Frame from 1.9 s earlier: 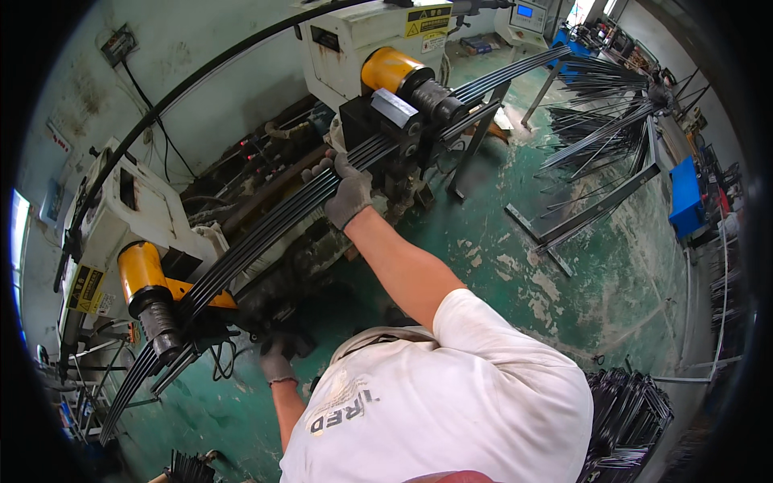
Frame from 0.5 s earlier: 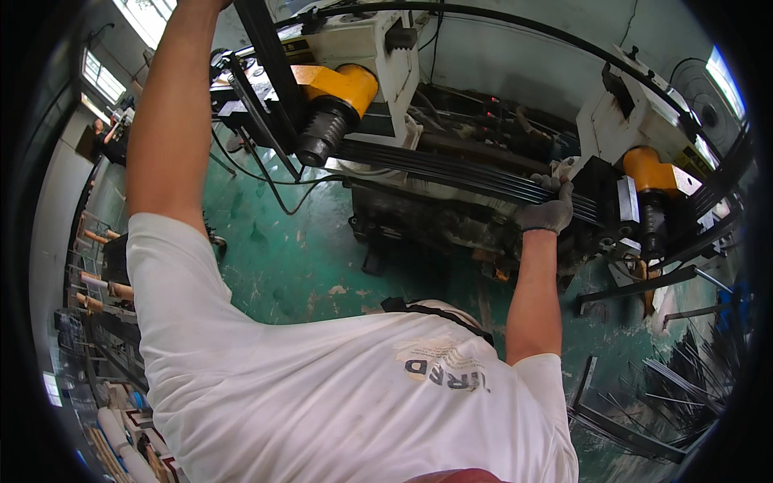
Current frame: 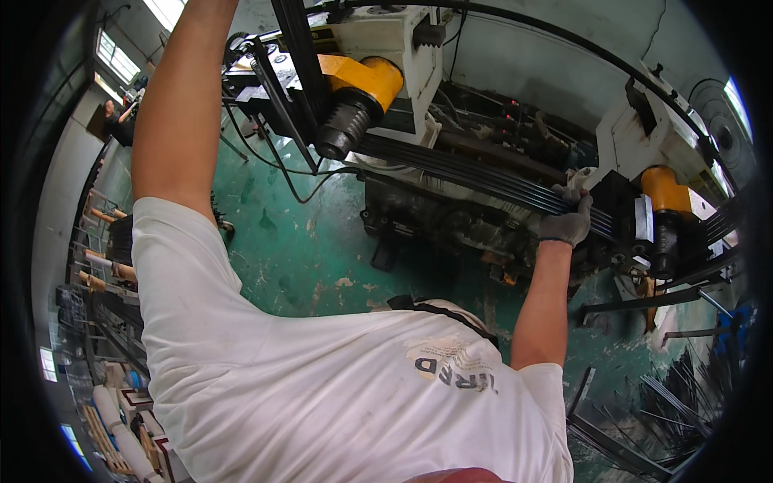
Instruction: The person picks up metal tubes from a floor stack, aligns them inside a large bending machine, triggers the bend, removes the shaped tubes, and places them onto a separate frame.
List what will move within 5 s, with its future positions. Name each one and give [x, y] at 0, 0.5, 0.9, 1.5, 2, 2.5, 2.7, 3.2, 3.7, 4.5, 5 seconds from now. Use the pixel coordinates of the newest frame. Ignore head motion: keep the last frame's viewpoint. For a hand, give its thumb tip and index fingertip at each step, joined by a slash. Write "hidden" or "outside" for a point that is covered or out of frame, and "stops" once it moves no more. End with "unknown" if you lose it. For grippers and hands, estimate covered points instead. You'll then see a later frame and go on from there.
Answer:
bundle of black metal tubes: [489, 181] [485, 180] [484, 180] [472, 176] [467, 176] [494, 187] [500, 209] [558, 363] [629, 480] hidden hidden
left hand: outside outside outside outside outside outside outside [337, 157]/[348, 163] [491, 330]/[492, 343] [577, 420]/[574, 422] unknown
right hand: [592, 199]/[582, 194] [593, 202]/[583, 193] [592, 202]/[582, 196] [588, 210]/[578, 205] [588, 210]/[578, 205] [582, 207]/[574, 205] [582, 222]/[570, 220] [605, 359]/[594, 357] outside unknown

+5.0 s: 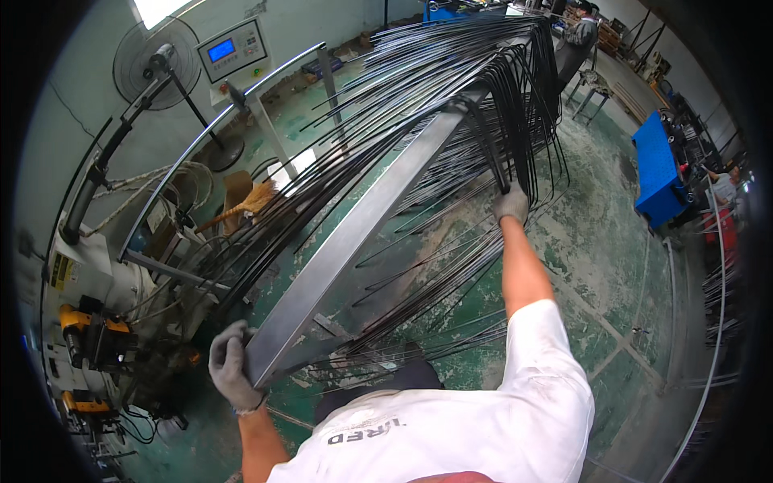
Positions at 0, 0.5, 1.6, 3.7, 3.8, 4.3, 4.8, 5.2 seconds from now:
bundle of black metal tubes: [505, 186] [511, 103] hidden hidden hidden hidden hidden hidden
left hand: [236, 339]/[241, 331] [225, 359]/[234, 360] outside outside unknown
right hand: [500, 190]/[508, 190] [494, 87]/[495, 85] [317, 395]/[323, 390] outside outside outside outside outside

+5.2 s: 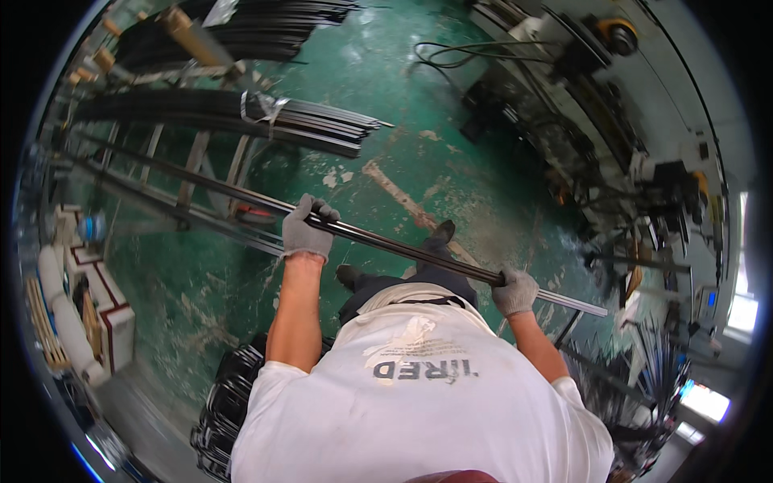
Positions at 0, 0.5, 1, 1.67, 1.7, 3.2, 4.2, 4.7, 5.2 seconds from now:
bundle of black metal tubes: [324, 225] [508, 169] [563, 84] [607, 64] [607, 65] [615, 98] [617, 96] [620, 97] [631, 113]
left hand: [310, 197]/[315, 202] [399, 64]/[405, 69] [522, 7]/[527, 11] outside outside outside outside outside [519, 57]/[515, 63]
right hand: [501, 278]/[506, 280] [609, 251]/[610, 249] [623, 186]/[621, 175] [659, 144]/[653, 142] [659, 144]/[653, 143] [642, 125]/[639, 127] [663, 182]/[659, 179] [656, 157]/[653, 159] [658, 143]/[650, 146]

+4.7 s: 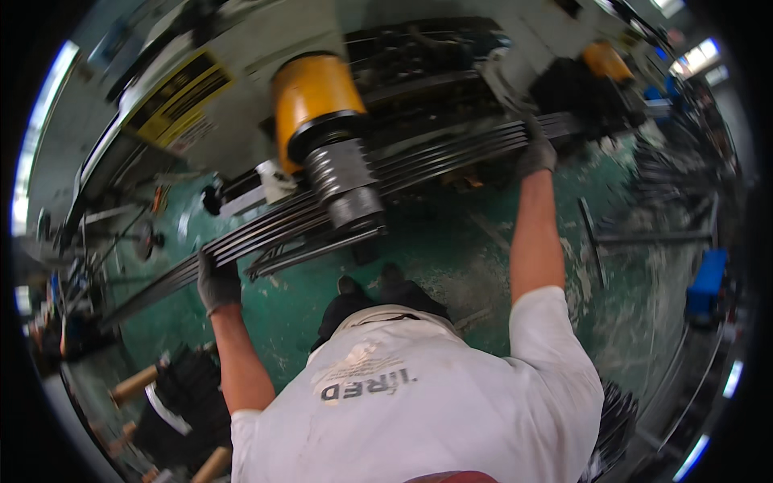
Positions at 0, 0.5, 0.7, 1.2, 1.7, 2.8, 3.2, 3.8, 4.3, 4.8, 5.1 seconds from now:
bundle of black metal tubes: [429, 161] [458, 136] [411, 111] [411, 111] [571, 117] [615, 112] [618, 112] [617, 113] [437, 133] stops
left hand: [201, 252]/[211, 241] [317, 294]/[323, 297] [384, 278]/[384, 279] [482, 219]/[478, 218] [519, 196]/[516, 192] [561, 199]/[553, 202] [576, 196]/[569, 198] [571, 202]/[564, 204] [585, 209]/[577, 210] [540, 242]/[532, 244] [484, 278]/[477, 280]
right hand: [534, 118]/[529, 116] [526, 115]/[516, 123] [534, 154]/[519, 164] [638, 155]/[633, 157] [648, 104]/[640, 112] [647, 107]/[641, 113] [650, 108]/[642, 111] [652, 103]/[651, 105] [663, 120]/[651, 116] [597, 202]/[596, 212] [590, 228]/[595, 231]

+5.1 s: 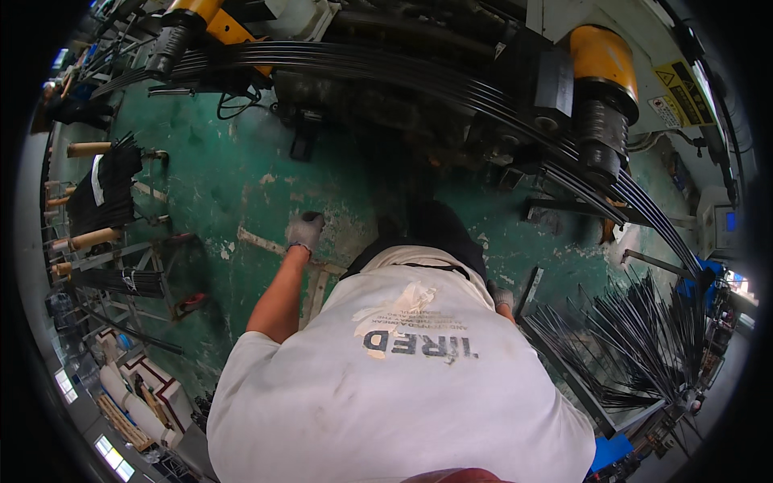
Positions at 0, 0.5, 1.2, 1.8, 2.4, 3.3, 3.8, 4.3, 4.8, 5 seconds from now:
bundle of black metal tubes: [405, 72] [405, 72] [405, 72] [405, 72] [364, 57] [359, 56] [378, 57] [362, 53] stops
left hand: [319, 217]/[318, 217] [313, 224]/[311, 225] [286, 170]/[286, 169] [230, 131]/[235, 131] [89, 77]/[105, 67] unknown
right hand: [488, 282]/[495, 292] [454, 206]/[458, 212] [420, 228]/[420, 235] [404, 163]/[413, 164] [439, 47]/[420, 35] [428, 39]/[410, 35] [431, 39]/[411, 33] [430, 39]/[411, 34] [430, 43]/[411, 38] [432, 50]/[414, 46]

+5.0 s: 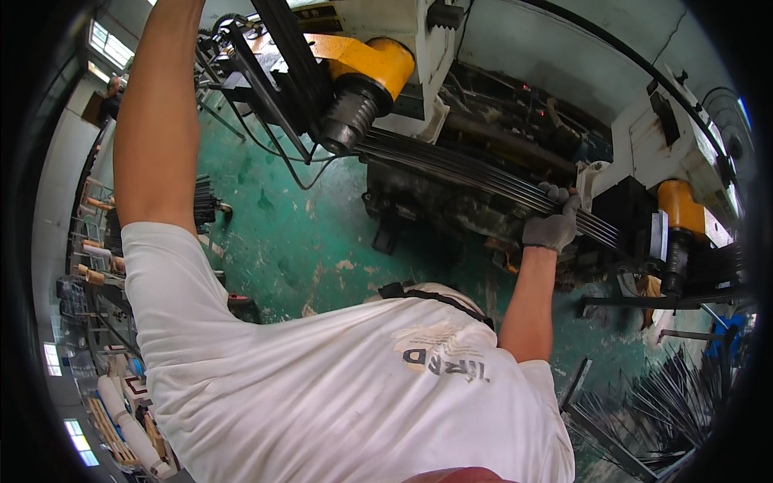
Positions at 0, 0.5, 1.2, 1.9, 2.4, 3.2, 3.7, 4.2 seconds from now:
bundle of black metal tubes: [487, 176] [484, 189] [475, 186] [510, 305] [555, 466] outside [652, 480] hidden
right hand: [580, 199]/[570, 194] [573, 202]/[564, 198] [573, 202]/[563, 199] [556, 305]/[548, 298] [581, 470]/[578, 463] unknown

